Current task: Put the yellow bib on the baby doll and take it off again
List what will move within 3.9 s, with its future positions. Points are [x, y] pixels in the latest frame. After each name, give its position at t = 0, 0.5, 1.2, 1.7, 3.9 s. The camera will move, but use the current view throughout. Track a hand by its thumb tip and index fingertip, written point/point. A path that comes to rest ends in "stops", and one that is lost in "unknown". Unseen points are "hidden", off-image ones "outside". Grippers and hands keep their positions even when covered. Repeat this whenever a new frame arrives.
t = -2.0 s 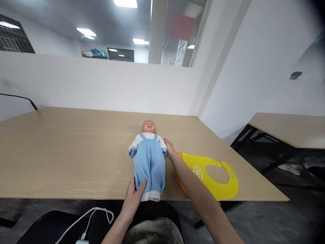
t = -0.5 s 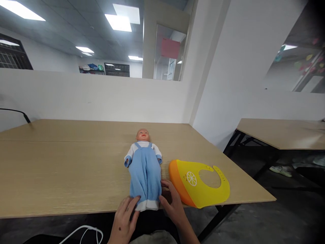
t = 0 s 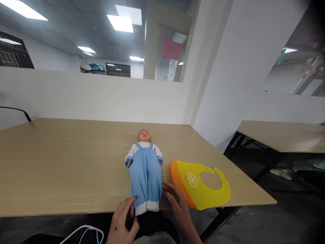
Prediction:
yellow bib with orange pocket: [198, 184] [198, 184] [198, 184] [195, 183] [139, 206]
left hand: [133, 214]/[137, 198] [125, 177]/[127, 175] [124, 177]/[128, 177] [124, 178]/[128, 177] unknown
right hand: [168, 193]/[165, 185] [231, 185]/[230, 182] [226, 195]/[234, 195] [212, 181]/[217, 179] [185, 176]/[185, 169]

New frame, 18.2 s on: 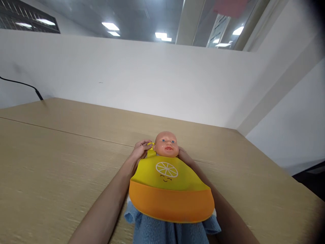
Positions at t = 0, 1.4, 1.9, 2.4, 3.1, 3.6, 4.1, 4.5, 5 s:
left hand: [156, 144]/[151, 143] [154, 144]/[150, 142] [154, 144]/[150, 142] [154, 146]/[154, 146] [155, 148]/[155, 149] [154, 147]/[153, 146] [151, 148]/[151, 143] stops

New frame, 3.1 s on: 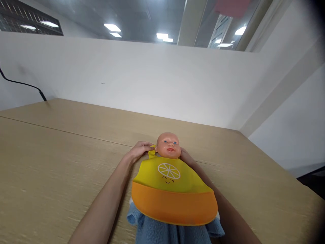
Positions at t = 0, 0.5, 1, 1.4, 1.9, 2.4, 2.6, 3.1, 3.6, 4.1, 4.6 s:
left hand: [157, 149]/[157, 150] [156, 148]/[155, 147] [153, 149]/[153, 144] [151, 149]/[153, 143] [151, 147]/[153, 145] [153, 147]/[152, 145] [153, 148]/[152, 144] [153, 149]/[154, 150] [147, 159]/[151, 157] [151, 165]/[151, 161] [152, 166]/[152, 163]

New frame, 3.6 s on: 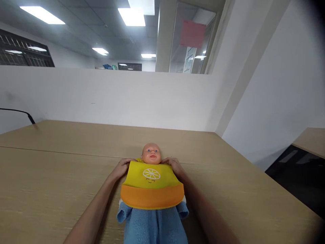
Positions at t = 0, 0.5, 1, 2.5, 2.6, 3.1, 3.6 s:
left hand: [134, 165]/[138, 163] [137, 170]/[138, 167] [138, 171]/[139, 168] [124, 214]/[126, 195] [123, 214]/[126, 195] [118, 227]/[121, 201] outside
right hand: [167, 162]/[162, 164] [168, 168]/[164, 166] [169, 171]/[165, 169] [178, 213]/[176, 192] [178, 214]/[176, 193] [179, 216]/[177, 195] unknown

